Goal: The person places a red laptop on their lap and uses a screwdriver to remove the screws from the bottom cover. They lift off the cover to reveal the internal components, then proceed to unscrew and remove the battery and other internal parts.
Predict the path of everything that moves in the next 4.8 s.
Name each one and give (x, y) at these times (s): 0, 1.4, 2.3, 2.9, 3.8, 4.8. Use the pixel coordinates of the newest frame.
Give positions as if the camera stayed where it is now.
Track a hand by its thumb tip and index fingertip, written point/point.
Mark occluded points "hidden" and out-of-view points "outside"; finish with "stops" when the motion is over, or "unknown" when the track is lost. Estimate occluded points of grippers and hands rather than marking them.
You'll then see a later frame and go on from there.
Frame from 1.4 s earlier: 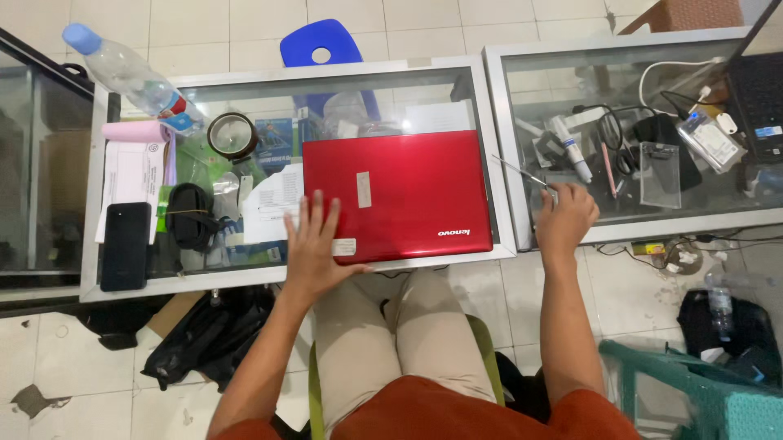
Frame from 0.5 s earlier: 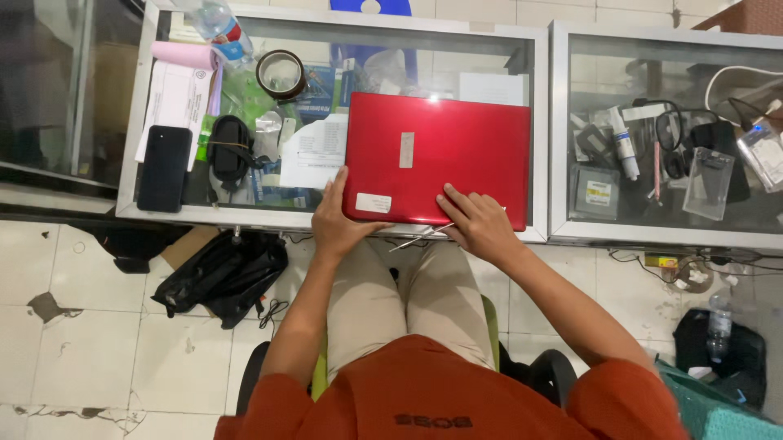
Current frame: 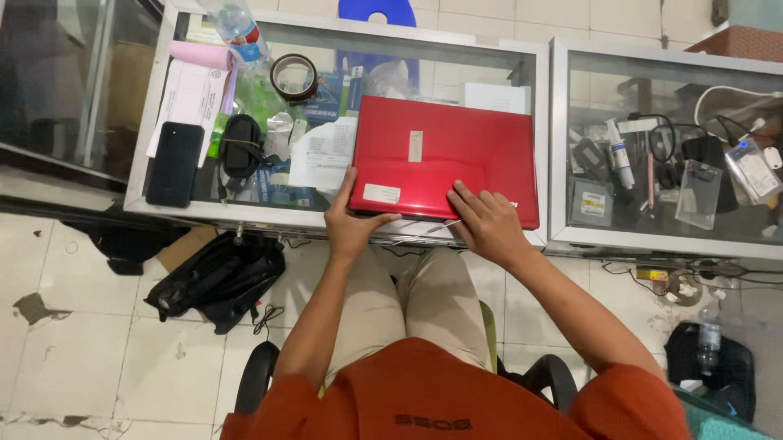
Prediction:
red Lenovo laptop with black underside: (443, 161) (496, 121) (425, 172) (435, 158) (440, 154) (439, 147)
blue-handled screwdriver: (450, 224) (552, 193) (449, 232) (444, 217) (506, 201) (476, 193)
L-shaped laptop bottom cover: hidden (515, 131) (451, 181) (461, 168) stops
long black laptop battery: hidden hidden (423, 117) (436, 107) (442, 99) (440, 93)
left hand: (400, 218)/(352, 168) (397, 188)/(365, 191) (367, 136)/(334, 113) (377, 121)/(347, 105) (370, 166)/(343, 132) (391, 218)/(366, 163)
right hand: (450, 219)/(448, 194) (526, 161)/(521, 166) (429, 225)/(428, 243) (427, 209)/(420, 227) (495, 222)/(497, 185) (484, 187)/(488, 186)

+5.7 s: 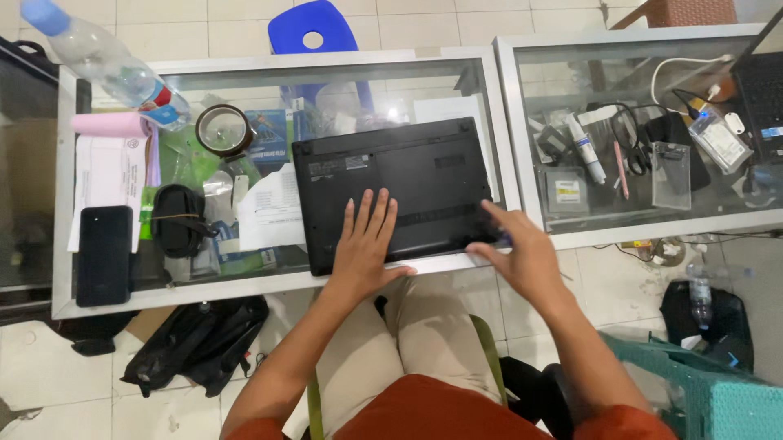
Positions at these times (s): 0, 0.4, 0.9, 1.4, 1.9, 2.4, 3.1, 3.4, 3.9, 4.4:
red Lenovo laptop with black underside: (395, 193) (395, 193) (395, 193) (395, 193) (395, 193) (395, 193) (395, 193) (395, 193) (371, 197) (363, 207)
blue-handled screwdriver: (511, 242) (474, 243) (466, 252) (508, 217) (650, 179) (614, 195) (607, 182) (608, 183) (557, 179) (422, 148)
L-shaped laptop bottom cover: (418, 205) (421, 202) (420, 205) (432, 172) (579, 142) (550, 175) (527, 165) stops
long black laptop battery: (385, 137) (385, 137) (385, 137) (385, 137) (385, 137) (385, 137) (385, 137) (385, 137) (358, 140) (347, 152)
left hand: (413, 276)/(397, 202) (420, 260)/(404, 200) (417, 263)/(406, 198) (308, 242)/(279, 207) (332, 237)/(298, 205) (302, 255)/(272, 224) (303, 254)/(283, 229) (303, 252)/(275, 228) (302, 253)/(276, 233) (291, 218)/(258, 199)
right hand: (472, 251)/(482, 206) (451, 252)/(443, 205) (451, 253)/(445, 211) (491, 181)/(483, 167) (626, 161)/(632, 170) (591, 188)/(596, 193) (586, 175)/(599, 160) (637, 163)/(627, 155) (581, 166)/(589, 166) (431, 139)/(442, 134)

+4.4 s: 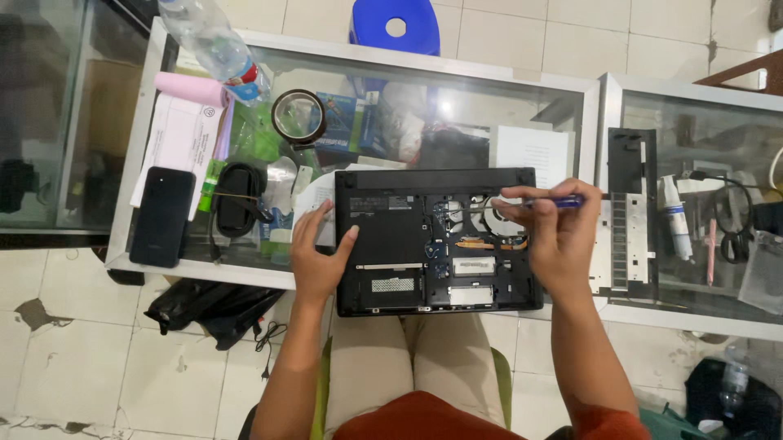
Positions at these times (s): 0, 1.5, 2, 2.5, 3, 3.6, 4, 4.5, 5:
blue-handled screwdriver: (529, 204) (414, 184) (422, 182) (431, 180) (437, 173) (514, 166) (550, 201) (524, 247) (514, 228)
left hand: (356, 229)/(328, 203) (364, 225)/(347, 203) (423, 183)/(399, 204) (433, 187)/(427, 191) (444, 179)/(425, 184) (418, 213)/(414, 182) (424, 215)/(417, 212) (476, 271)/(462, 236) (373, 247)/(353, 231)
right hand: (544, 201)/(554, 194) (431, 184)/(448, 190) (454, 195)/(419, 185) (432, 196)/(429, 168) (438, 192)/(433, 159) (513, 170)/(504, 136) (592, 200)/(590, 168) (561, 244)/(555, 224) (537, 222)/(531, 208)

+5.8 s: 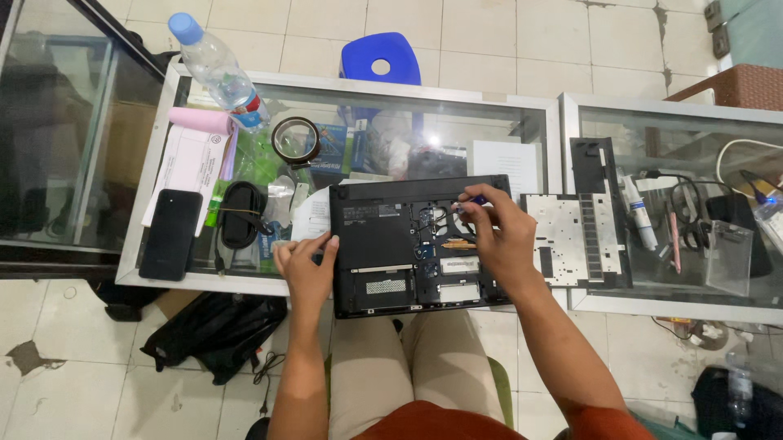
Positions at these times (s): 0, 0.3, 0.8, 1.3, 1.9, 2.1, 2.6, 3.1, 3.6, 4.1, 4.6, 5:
blue-handled screwdriver: (465, 204) (462, 204) (457, 204) (438, 211) (432, 210) (431, 210) (426, 209) (438, 217) (443, 218) (469, 202) (531, 229) (532, 268)
left hand: (338, 240)/(330, 234) (337, 240)/(330, 233) (338, 240)/(330, 233) (338, 240)/(332, 234) (385, 235)/(386, 209) (416, 227)/(419, 213) (434, 217)/(433, 205) (434, 218)/(435, 218) (444, 223)/(433, 228) (414, 248)/(414, 225) (429, 235)/(427, 231) (483, 277)/(488, 265)
right hand: (467, 203)/(466, 191) (464, 201)/(463, 190) (454, 201)/(454, 189) (436, 209)/(431, 201) (427, 214)/(426, 214) (439, 226)/(420, 227) (432, 205)/(427, 197) (446, 207)/(431, 195) (430, 225)/(433, 185) (473, 205)/(462, 180) (565, 226)/(554, 204) (570, 269)/(558, 250)

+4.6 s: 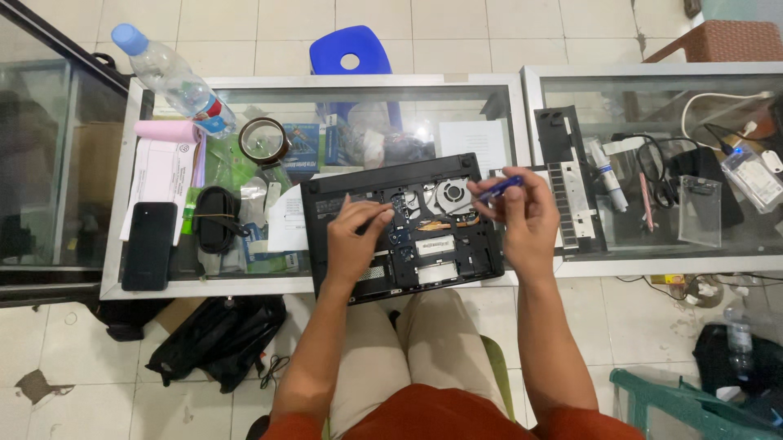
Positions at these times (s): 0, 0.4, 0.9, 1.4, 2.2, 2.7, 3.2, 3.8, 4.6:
blue-handled screwdriver: (485, 194) (494, 234) (551, 164) (561, 142) (460, 152) (457, 153) (456, 154) (452, 150) (415, 166)
long black laptop battery: (389, 175) (389, 175) (389, 175) (389, 175) (385, 167) (384, 161) (385, 158) (380, 155) (348, 147)
left hand: (394, 214)/(392, 210) (449, 248)/(454, 237) (360, 229)/(304, 203) (327, 224)/(306, 220) (347, 180)/(305, 168) (343, 184)/(308, 164) (345, 189)/(304, 164) (324, 182)/(304, 168) (355, 209)/(345, 193)
right hand: (514, 187)/(504, 168) (528, 230)/(518, 215) (575, 163)/(588, 146) (567, 135)/(572, 117) (437, 166)/(458, 150) (437, 171)/(456, 150) (440, 171)/(458, 149) (436, 172)/(457, 149) (397, 176)/(398, 150)

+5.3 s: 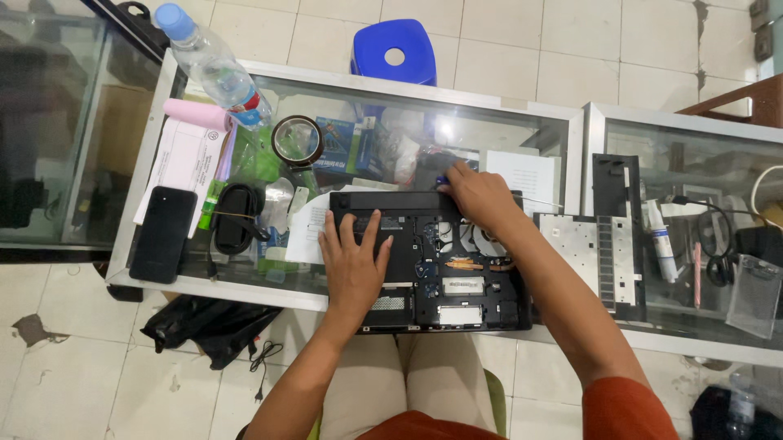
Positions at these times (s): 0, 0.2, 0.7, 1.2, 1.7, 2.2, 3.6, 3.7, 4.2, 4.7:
blue-handled screwdriver: (450, 182) (425, 197) (408, 206) (416, 197) (430, 194) (487, 169) (513, 185) (514, 185) (553, 202) (534, 186)
long black laptop battery: (423, 200) (423, 200) (423, 200) (423, 200) (423, 200) (441, 211) (434, 195) (432, 191) (437, 167) (433, 163)
left hand: (388, 240)/(377, 215) (388, 240)/(375, 216) (385, 237)/(379, 215) (386, 239)/(383, 214) (384, 243)/(381, 215) (378, 211)/(375, 184) (364, 192)/(387, 175) (367, 187)/(388, 175) (382, 152)/(392, 146) (381, 177)/(381, 153)
right hand: (442, 190)/(452, 181) (419, 205)/(422, 190) (418, 212)/(417, 195) (416, 204)/(417, 191) (428, 204)/(431, 194) (479, 190)/(483, 161) (475, 215)/(516, 175) (475, 215)/(519, 174) (546, 211)/(559, 188) (539, 192)/(553, 172)

